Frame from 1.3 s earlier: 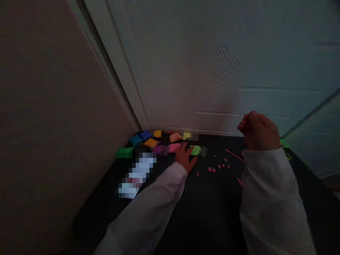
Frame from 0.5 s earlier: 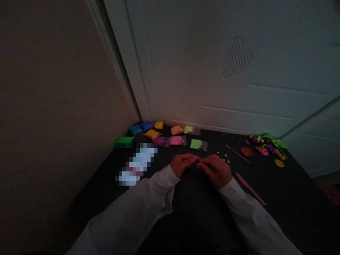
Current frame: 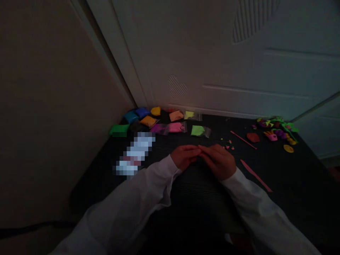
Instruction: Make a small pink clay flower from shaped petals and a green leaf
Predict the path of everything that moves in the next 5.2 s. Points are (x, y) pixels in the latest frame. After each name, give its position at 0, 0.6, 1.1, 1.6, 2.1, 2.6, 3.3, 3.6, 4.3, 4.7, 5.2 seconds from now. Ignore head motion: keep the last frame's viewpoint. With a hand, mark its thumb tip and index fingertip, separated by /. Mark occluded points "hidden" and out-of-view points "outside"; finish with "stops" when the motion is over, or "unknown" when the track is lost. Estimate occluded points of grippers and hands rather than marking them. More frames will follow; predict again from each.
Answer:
tiny green clay piece: hidden hidden (200, 155) hidden hidden hidden hidden hidden (204, 167) stops
left hand: (201, 151)/(201, 149) (199, 150)/(198, 148) (199, 151)/(197, 148) (199, 151)/(199, 148) (200, 154)/(198, 152) (200, 155)/(200, 152) (202, 141)/(201, 132) (200, 139)/(197, 129) (195, 143)/(196, 143) stops
right hand: (203, 156)/(198, 146) (204, 157)/(200, 146) (205, 156)/(202, 146) (204, 156)/(202, 146) (204, 158)/(200, 147) (202, 158)/(197, 150) (203, 169)/(200, 166) (203, 167)/(199, 164) (209, 170)/(203, 165) (209, 172)/(203, 167) (208, 173)/(202, 166)

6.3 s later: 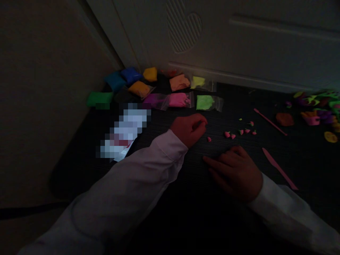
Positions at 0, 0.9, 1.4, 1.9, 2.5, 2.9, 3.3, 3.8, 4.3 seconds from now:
right hand: (214, 170)/(204, 158) (218, 164)/(210, 151) (215, 165)/(209, 157) (215, 165)/(209, 156) (215, 165)/(208, 156) (216, 164)/(209, 155) (217, 163)/(211, 153) (212, 157)/(206, 152) (224, 153)/(222, 148)

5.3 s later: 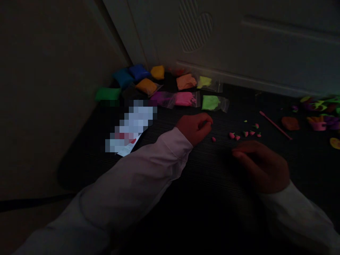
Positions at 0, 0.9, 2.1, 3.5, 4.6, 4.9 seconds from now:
tiny green clay piece: hidden hidden hidden (207, 159) (207, 159) (217, 154)
right hand: (235, 156)/(232, 153) (237, 158)/(241, 159) (267, 139)/(263, 154) (217, 166)/(214, 155) (223, 164)/(218, 151) (225, 167)/(218, 153)

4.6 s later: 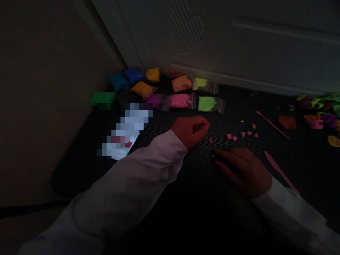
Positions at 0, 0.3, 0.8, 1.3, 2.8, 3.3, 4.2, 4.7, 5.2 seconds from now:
right hand: (220, 165)/(215, 152) (222, 168)/(215, 155) (217, 174)/(207, 162) (219, 173)/(211, 159) (221, 168)/(214, 156) (223, 167)/(216, 156) (218, 165)/(218, 157) (217, 171)/(211, 159) (219, 169)/(213, 156)

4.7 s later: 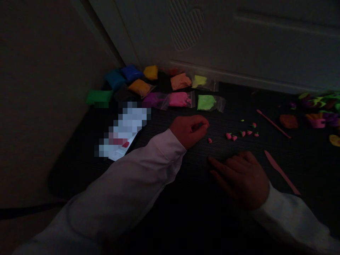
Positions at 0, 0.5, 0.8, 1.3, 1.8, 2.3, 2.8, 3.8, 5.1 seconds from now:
left hand: (207, 127)/(209, 127) (207, 128)/(208, 127) (207, 127)/(208, 127) (207, 138)/(214, 132) (207, 139)/(213, 134) (204, 137)/(214, 132) (207, 137)/(213, 133) stops
right hand: (217, 172)/(210, 159) (219, 169)/(213, 156) (219, 168)/(213, 156) (223, 164)/(216, 154) (214, 164)/(210, 155) (218, 162)/(213, 156) (222, 160)/(212, 153) (214, 160)/(213, 155) (215, 158)/(215, 155)

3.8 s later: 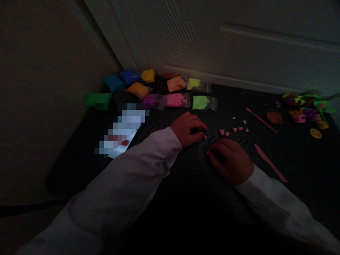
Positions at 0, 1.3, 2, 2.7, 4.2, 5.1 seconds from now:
right hand: (209, 155)/(208, 151) (210, 152)/(210, 151) (218, 159)/(212, 151) (208, 151)/(211, 150) (219, 154)/(214, 150) (217, 164)/(208, 152)

